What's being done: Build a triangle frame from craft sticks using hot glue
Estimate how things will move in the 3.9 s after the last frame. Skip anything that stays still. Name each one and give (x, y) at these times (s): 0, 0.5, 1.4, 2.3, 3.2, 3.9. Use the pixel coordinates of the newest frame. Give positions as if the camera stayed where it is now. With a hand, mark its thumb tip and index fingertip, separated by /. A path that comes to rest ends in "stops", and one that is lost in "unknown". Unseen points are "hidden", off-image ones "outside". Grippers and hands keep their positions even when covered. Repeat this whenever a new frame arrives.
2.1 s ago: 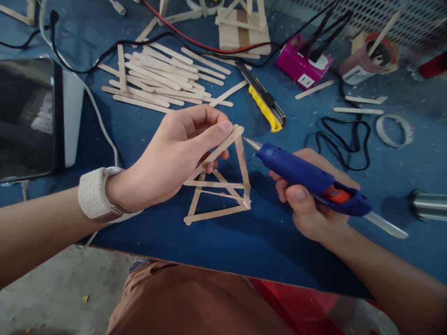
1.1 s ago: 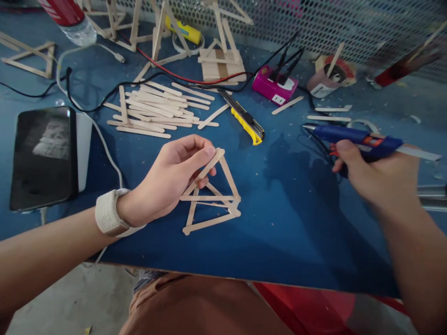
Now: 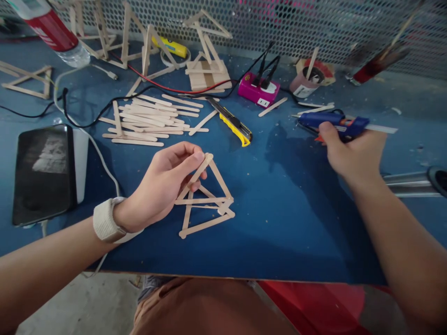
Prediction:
blue hot glue gun: (331, 125) (294, 118) (288, 121) stops
right hand: (315, 124)/(327, 132) (275, 125)/(286, 132) (284, 124)/(291, 124) unknown

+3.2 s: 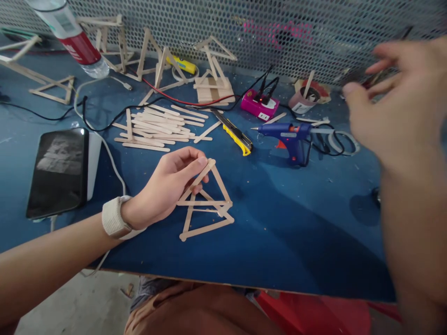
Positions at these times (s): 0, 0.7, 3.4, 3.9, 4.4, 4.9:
craft stick triangle frame: (207, 202) (207, 203) (220, 209) (213, 210) (214, 190) (212, 192)
left hand: (217, 157)/(205, 166) (220, 157)/(205, 169) (235, 180)/(220, 183) (231, 164)/(214, 176) (219, 146)/(205, 159) (219, 150)/(205, 162)
right hand: (388, 76)/(441, 113) (249, 189)/(244, 190) (231, 227)/(225, 217) (216, 238)/(218, 208) (232, 191)/(224, 186) (230, 154)/(225, 150)

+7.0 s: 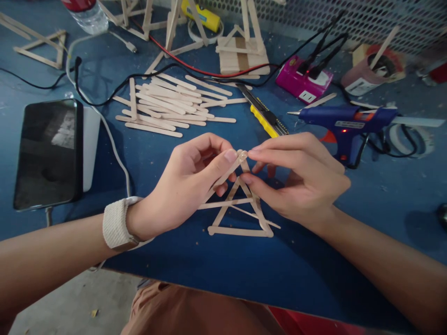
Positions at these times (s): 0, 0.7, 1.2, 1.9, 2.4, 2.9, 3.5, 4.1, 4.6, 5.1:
left hand: (265, 147)/(232, 161) (263, 147)/(232, 162) (266, 150)/(231, 162) (267, 147)/(232, 164) (267, 148)/(234, 164) (265, 157)/(233, 163) (268, 159)/(237, 165) (266, 157)/(234, 166) (268, 165)/(235, 166) (269, 165)/(235, 168)
right hand: (242, 166)/(240, 160) (245, 169)/(241, 158) (246, 169)/(241, 158) (248, 170)/(243, 158) (235, 175)/(245, 170) (233, 182)/(250, 181) (232, 184)/(250, 182) (231, 185)/(249, 183) (232, 186)/(251, 183) (233, 181)/(251, 182)

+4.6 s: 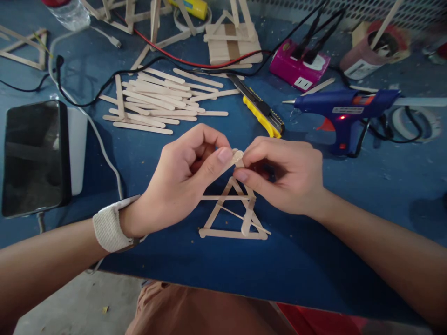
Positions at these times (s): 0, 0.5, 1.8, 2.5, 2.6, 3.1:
left hand: (257, 158)/(225, 160) (258, 158)/(224, 163) (263, 149)/(225, 159) (261, 157)/(229, 162) (260, 156)/(228, 161) (266, 154)/(226, 162)
right hand: (223, 182)/(244, 178) (225, 177)/(243, 177) (227, 172)/(240, 177) (230, 169)/(241, 177) (231, 169)/(243, 178) (228, 172)/(238, 179)

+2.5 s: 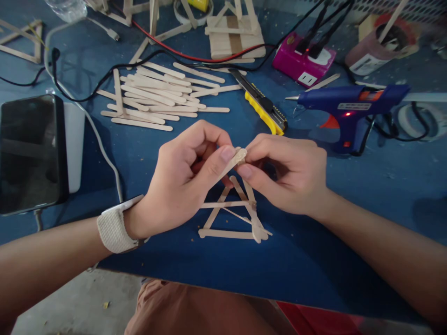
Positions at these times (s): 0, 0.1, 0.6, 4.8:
right hand: (231, 167)/(243, 175) (232, 166)/(245, 176) (230, 169)/(240, 177) (247, 218)/(239, 228)

